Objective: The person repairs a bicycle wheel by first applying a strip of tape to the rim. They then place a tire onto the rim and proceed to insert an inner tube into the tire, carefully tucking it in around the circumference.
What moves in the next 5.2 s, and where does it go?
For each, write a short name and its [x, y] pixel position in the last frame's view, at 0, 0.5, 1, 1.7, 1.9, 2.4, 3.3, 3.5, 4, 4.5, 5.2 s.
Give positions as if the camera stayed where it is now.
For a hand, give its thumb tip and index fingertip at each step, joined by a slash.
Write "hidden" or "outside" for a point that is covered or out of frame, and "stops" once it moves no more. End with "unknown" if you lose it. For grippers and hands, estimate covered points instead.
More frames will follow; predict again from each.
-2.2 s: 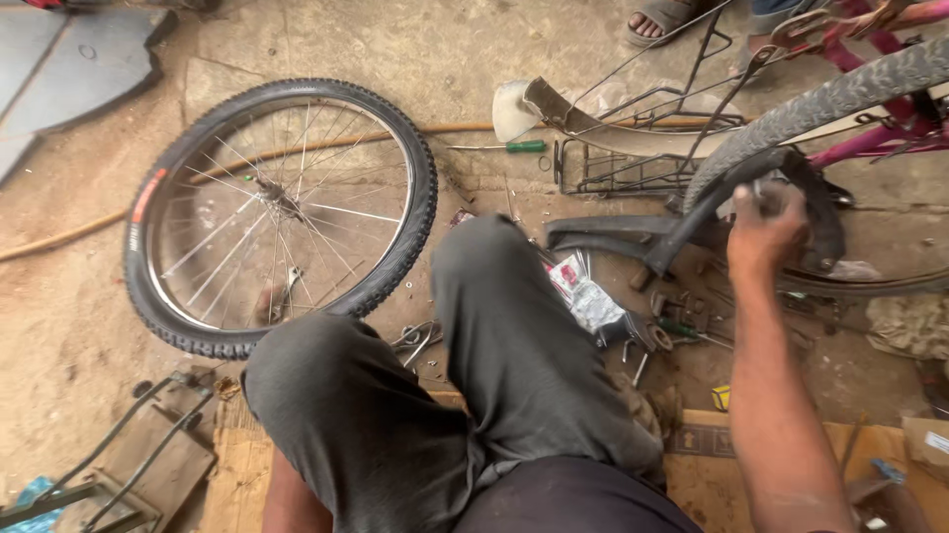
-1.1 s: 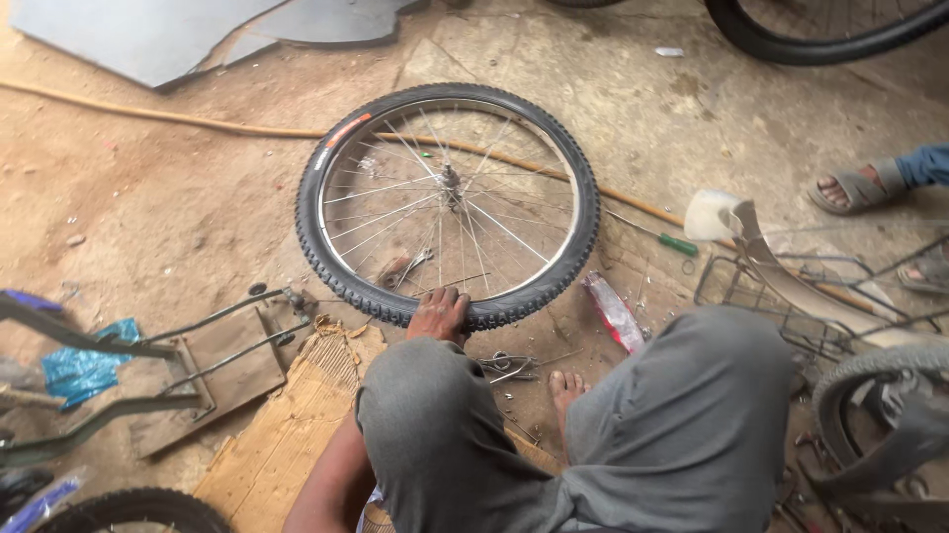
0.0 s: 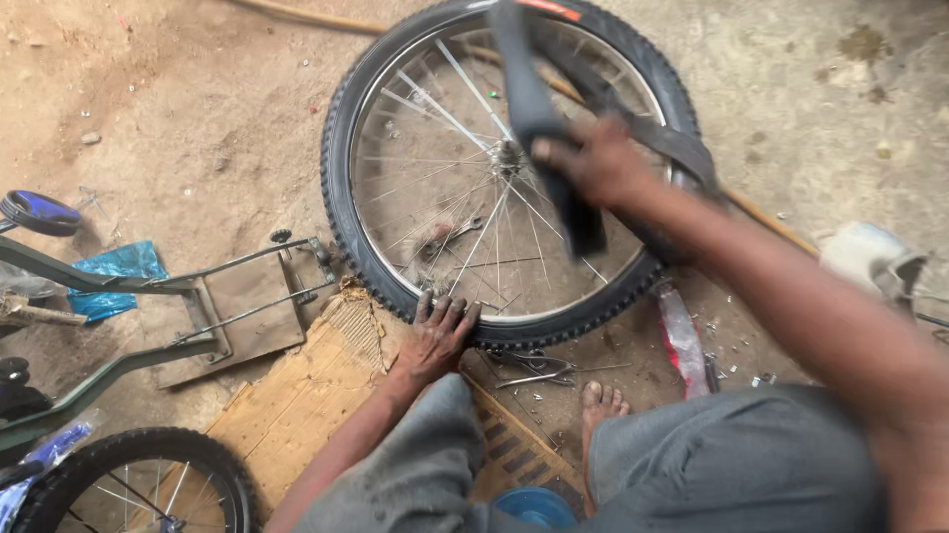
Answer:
spoked bicycle wheel with black knobby tire and orange label: [509, 170] [472, 121] [501, 143] [496, 145] [501, 156] [504, 132] [496, 145] [510, 146] [490, 149] [488, 139] [501, 156]
dark gray rubber inner tube: [578, 136] [571, 173] [572, 218] [498, 198] [451, 169] [467, 172] [463, 183] [479, 183] [481, 215] [431, 209] [432, 214]
left hand: [467, 347]/[476, 306] [439, 322]/[452, 303] [353, 298]/[394, 274] [383, 208]/[382, 206] [280, 92]/[278, 101] [487, 353]/[483, 312] [362, 246]/[326, 242] [389, 279]/[349, 262] [415, 313]/[420, 294] [429, 324]/[426, 317] [438, 341]/[445, 322]
right hand: [542, 153]/[540, 138] [524, 269]/[514, 239] [607, 186]/[614, 165] [618, 212]/[630, 209] [615, 274]/[630, 264] [568, 306]/[554, 276] [562, 300]/[555, 297] [588, 298]/[583, 292] [622, 273]/[616, 272] [508, 312]/[495, 300] [499, 337]/[478, 321]

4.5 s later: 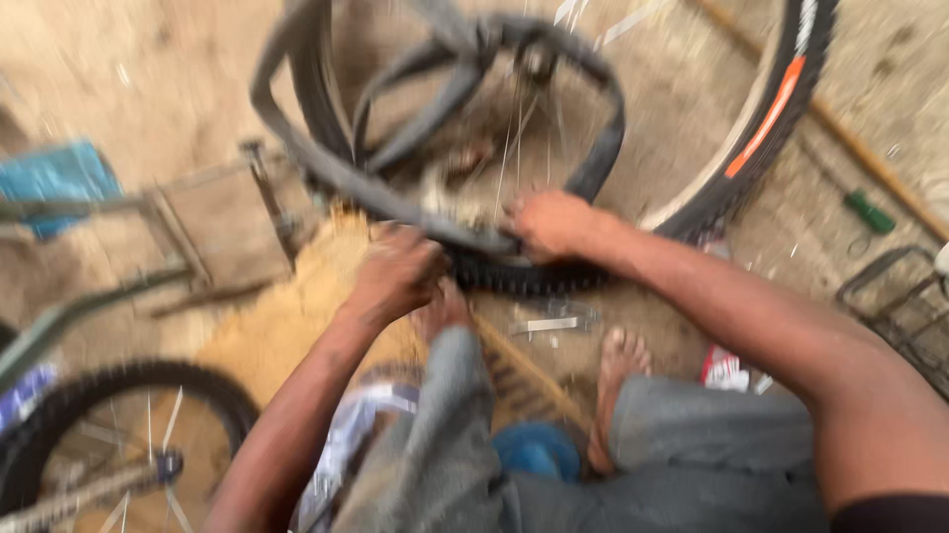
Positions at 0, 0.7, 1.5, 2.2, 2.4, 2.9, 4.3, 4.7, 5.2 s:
spoked bicycle wheel with black knobby tire and orange label: [543, 65] [553, 76] [557, 44] [551, 94] [548, 97] [529, 98] [545, 103] [550, 102] [552, 98]
dark gray rubber inner tube: [442, 111] [442, 114] [466, 106] [461, 134] [460, 136] [455, 124] [475, 135] stops
left hand: [437, 268]/[434, 261] [447, 277]/[455, 254] [445, 280]/[446, 258] [474, 288]/[472, 284] [484, 309]/[474, 287] [483, 289]/[474, 276] [480, 296]/[479, 286] [485, 295]/[487, 280] [483, 295]/[485, 274]
right hand: [529, 248]/[514, 232] [515, 270]/[492, 250] [517, 282]/[496, 277] [509, 285]/[510, 277] [504, 276]/[512, 273] [493, 279]/[508, 263] [510, 318]/[513, 294] stops

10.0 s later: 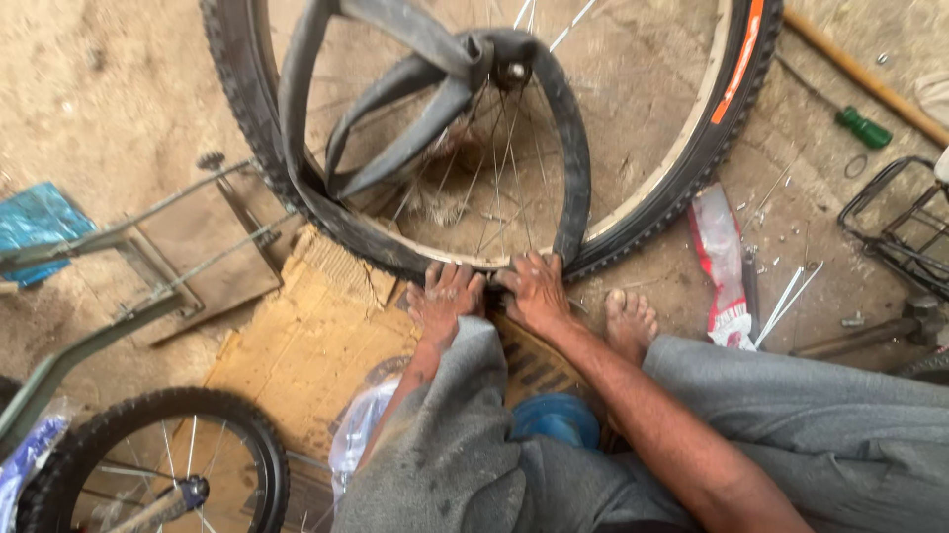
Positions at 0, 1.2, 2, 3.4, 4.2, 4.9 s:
spoked bicycle wheel with black knobby tire and orange label: [507, 67] [511, 68] [504, 73] [468, 68] [471, 66] outside
dark gray rubber inner tube: [437, 113] [442, 111] [437, 124] [409, 125] [414, 120] [416, 12]
left hand: [477, 280]/[467, 273] [474, 274]/[473, 261] [479, 285]/[474, 283] [488, 307]/[488, 298] [474, 296]/[477, 278] [507, 245]/[507, 196]
right hand: [510, 303]/[501, 282] [512, 296]/[511, 256] [501, 238]/[498, 225] [488, 231]/[492, 220] [480, 255]/[477, 245] [511, 196]/[508, 191]

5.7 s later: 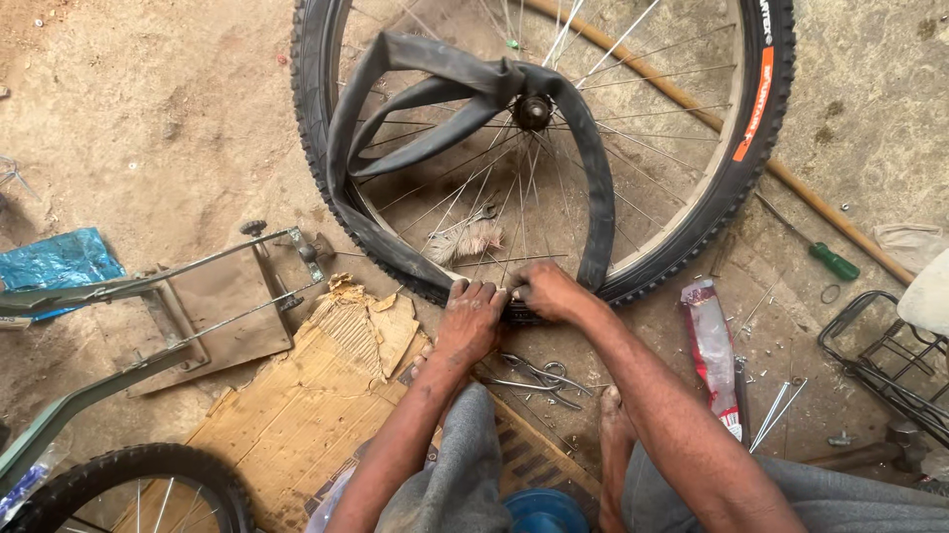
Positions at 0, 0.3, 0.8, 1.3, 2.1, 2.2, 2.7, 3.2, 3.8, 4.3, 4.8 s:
spoked bicycle wheel with black knobby tire and orange label: [534, 110] [536, 109] [531, 113] [520, 105] [522, 107] [526, 102] [521, 115] [523, 111] [518, 108] stops
left hand: [496, 319]/[503, 293] [496, 313]/[503, 294] [498, 313]/[499, 300] [499, 312]/[501, 298] [494, 317]/[485, 302] [493, 319]/[485, 305] [488, 313]/[485, 303] [500, 307]/[499, 299] [493, 325]/[495, 312] [508, 329]/[502, 312] [510, 325]/[502, 296]
right hand: [518, 292]/[513, 288] [515, 288]/[517, 283] [510, 293]/[512, 283] [503, 284]/[510, 271] [525, 326]/[510, 301] [517, 325]/[516, 304] [523, 331]/[512, 307] [520, 316]/[516, 306] [527, 329]/[516, 303] [522, 332]/[517, 306] [534, 329]/[516, 298]

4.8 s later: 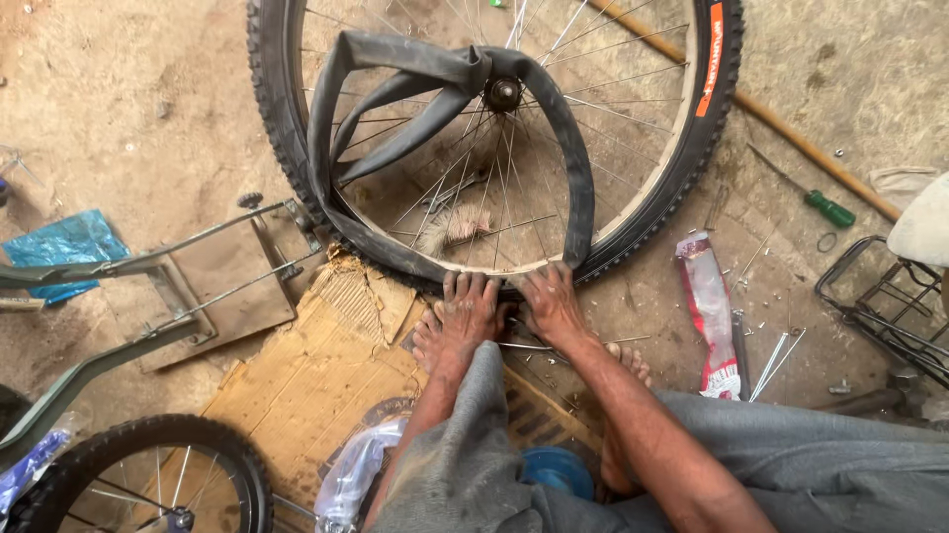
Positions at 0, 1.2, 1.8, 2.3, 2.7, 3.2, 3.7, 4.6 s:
spoked bicycle wheel with black knobby tire and orange label: [500, 89] [479, 91] [498, 120] [579, 140] [583, 117] [593, 120] [603, 121] [606, 128]
dark gray rubber inner tube: [451, 130] [419, 118] [438, 103] [520, 92] [526, 78] [533, 92] [530, 95] [540, 97]
left hand: [506, 302]/[497, 273] [460, 313]/[436, 283] [385, 275]/[395, 260] [419, 233]/[431, 230] [391, 219]/[430, 222] [390, 216]/[430, 218] [397, 216]/[430, 220] [382, 208]/[429, 209]
right hand: [531, 306]/[512, 275] [493, 303]/[482, 264] [460, 281]/[457, 266] [462, 260]/[463, 255] [465, 255]/[460, 255] stops

